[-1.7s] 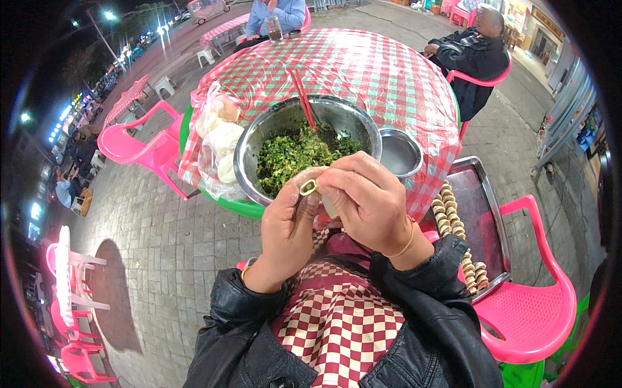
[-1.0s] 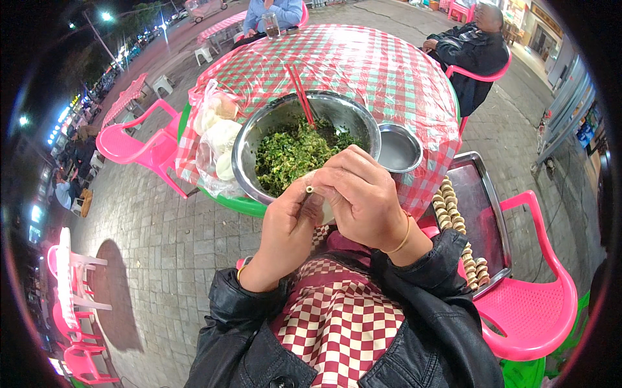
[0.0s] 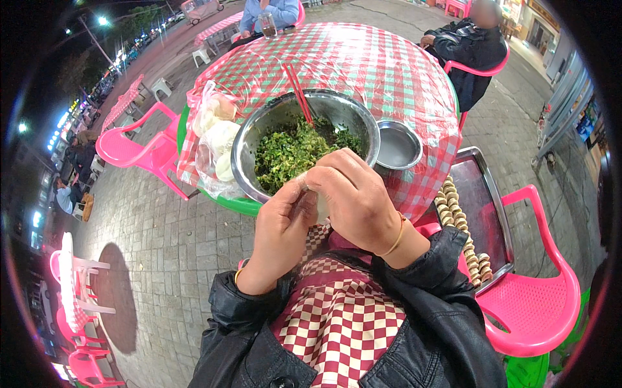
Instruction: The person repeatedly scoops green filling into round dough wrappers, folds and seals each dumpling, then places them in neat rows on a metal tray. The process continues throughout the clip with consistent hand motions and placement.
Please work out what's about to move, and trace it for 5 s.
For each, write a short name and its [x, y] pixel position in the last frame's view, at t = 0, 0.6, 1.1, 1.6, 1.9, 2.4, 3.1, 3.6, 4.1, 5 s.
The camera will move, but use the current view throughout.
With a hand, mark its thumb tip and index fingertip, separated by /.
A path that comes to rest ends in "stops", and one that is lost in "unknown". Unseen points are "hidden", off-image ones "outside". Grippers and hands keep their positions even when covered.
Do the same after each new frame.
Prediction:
folded dumpling: [316, 199] [313, 191] [312, 185] [306, 180] [296, 178] [272, 151] [477, 176] [475, 255] hidden hidden
left hand: [311, 194]/[318, 179] [308, 190]/[311, 166] [311, 184]/[309, 160] [311, 180]/[308, 162] [298, 173]/[292, 159] [264, 149]/[261, 139] [230, 182]/[235, 164] [190, 193]/[193, 181] [202, 198]/[201, 185] [237, 163]/[225, 155]
right hand: [320, 188]/[314, 177] [319, 178]/[322, 169] [321, 171]/[323, 164] [320, 170]/[323, 161] [317, 173]/[320, 160] [326, 133]/[324, 108] [477, 181]/[474, 171] [480, 253]/[480, 246] [482, 248]/[479, 246] [408, 179]/[406, 164]

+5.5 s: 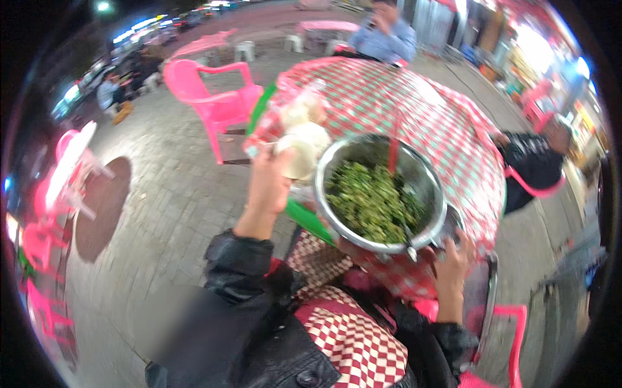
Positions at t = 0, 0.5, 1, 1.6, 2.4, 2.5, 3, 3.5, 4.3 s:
round dough dumpling wrapper: [295, 157] [390, 212] [402, 227] [399, 223] [391, 222] [392, 224] [395, 230] [387, 223] [388, 223]
left hand: [288, 149]/[291, 140] [379, 189]/[404, 192] [385, 194]/[419, 204] [382, 189]/[416, 198] [368, 192]/[403, 193] [370, 191]/[407, 195] [375, 200]/[411, 205] [364, 191]/[401, 195] [363, 194]/[401, 195]
right hand: [429, 252]/[444, 241] [428, 243]/[445, 237] [398, 263]/[412, 227] [444, 240]/[448, 234] [439, 237]/[446, 235] [440, 236]/[444, 232] [374, 279]/[384, 240] [441, 243]/[441, 240] [379, 289]/[386, 248]

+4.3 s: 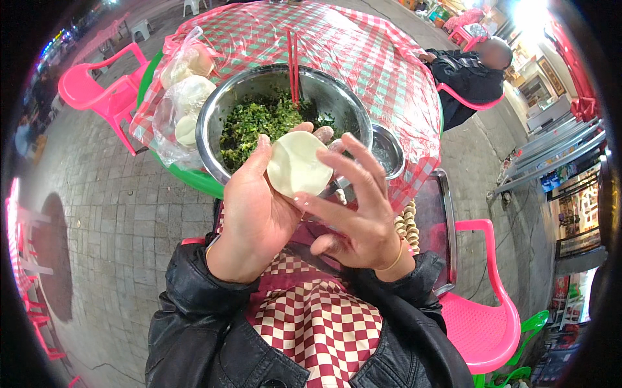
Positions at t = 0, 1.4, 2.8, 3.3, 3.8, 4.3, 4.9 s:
round dough dumpling wrapper: [299, 165] [247, 158] [283, 148] [258, 148] [287, 163] stops
black-handled spoon with white tip: [336, 184] [355, 151] [365, 151] [359, 154] [333, 177] [321, 185] hidden
left hand: [258, 138]/[308, 126] [208, 133]/[255, 127] [243, 125]/[281, 118] [213, 129]/[261, 117] [244, 134]/[294, 130] [246, 132]/[296, 129] [254, 142]/[297, 132]
right hand: [308, 256]/[304, 198] [353, 146]/[355, 143] [368, 165]/[372, 160] [377, 146]/[370, 146] [338, 200]/[346, 188] [329, 216]/[325, 203] [327, 204]/[323, 184]

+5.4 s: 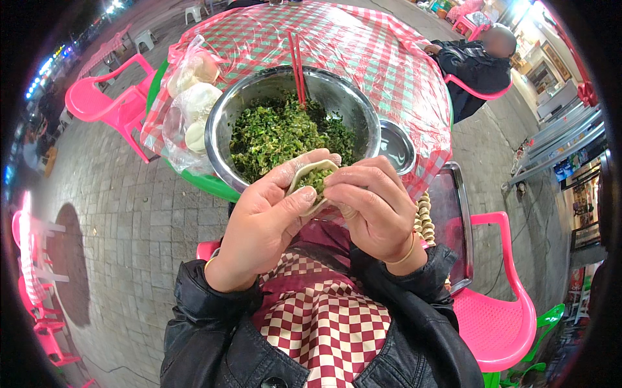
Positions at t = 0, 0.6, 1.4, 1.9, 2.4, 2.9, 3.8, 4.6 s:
round dough dumpling wrapper: [313, 185] [314, 194] [284, 157] [260, 154] [253, 156] [251, 164] [248, 170] [246, 171]
left hand: [310, 188]/[324, 152] [315, 192]/[336, 167] [289, 168]/[282, 135] [259, 167]/[254, 141] [257, 163]/[253, 142] [247, 166]/[249, 148] [253, 172]/[250, 156] [251, 173]/[253, 155]
right hand: [332, 201]/[332, 189] [335, 189]/[336, 175] [304, 163]/[313, 140] [274, 165]/[283, 140] [272, 162]/[272, 142] [266, 167]/[269, 139] [263, 168]/[260, 147] [266, 168]/[263, 155]

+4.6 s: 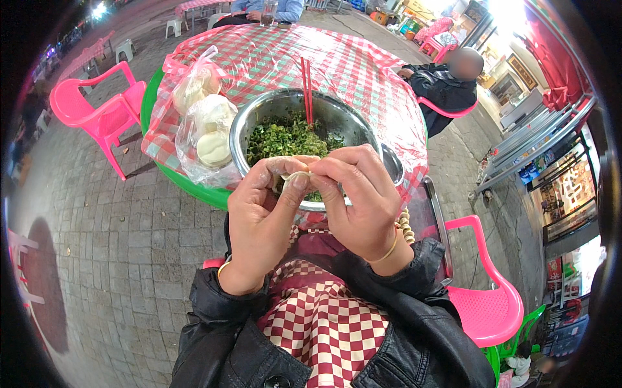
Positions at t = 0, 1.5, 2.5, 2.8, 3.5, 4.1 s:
round dough dumpling wrapper: [298, 178] [322, 183] [316, 189] [321, 185] [321, 193] [318, 195]
left hand: [304, 181]/[303, 165] [318, 198]/[317, 180] [312, 195]/[302, 168] [324, 192]/[327, 163] [324, 200]/[331, 172] [323, 201]/[329, 170]
right hand: [316, 176]/[321, 164] [332, 193]/[340, 178] [332, 184]/[336, 178] [334, 181]/[340, 171] [332, 194]/[331, 183] [326, 190]/[331, 180]

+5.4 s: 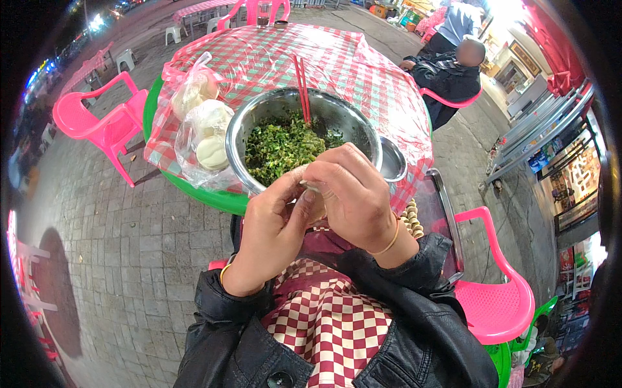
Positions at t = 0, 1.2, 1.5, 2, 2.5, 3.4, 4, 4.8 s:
round dough dumpling wrapper: [314, 200] [304, 188] [297, 183] [276, 173] [365, 196] [424, 253] [421, 257] [421, 257]
left hand: [310, 193]/[314, 168] [308, 195]/[310, 161] [304, 190]/[303, 158] [276, 174]/[261, 144] [297, 173]/[290, 125] [211, 155]/[210, 139] [217, 164]/[216, 151] [218, 169]/[219, 157]
right hand: [314, 184]/[312, 169] [314, 177]/[316, 167] [313, 180]/[317, 163] [310, 181]/[311, 160] [381, 206]/[362, 178] [429, 252]/[427, 248] [428, 258]/[428, 251] [431, 257]/[429, 253]

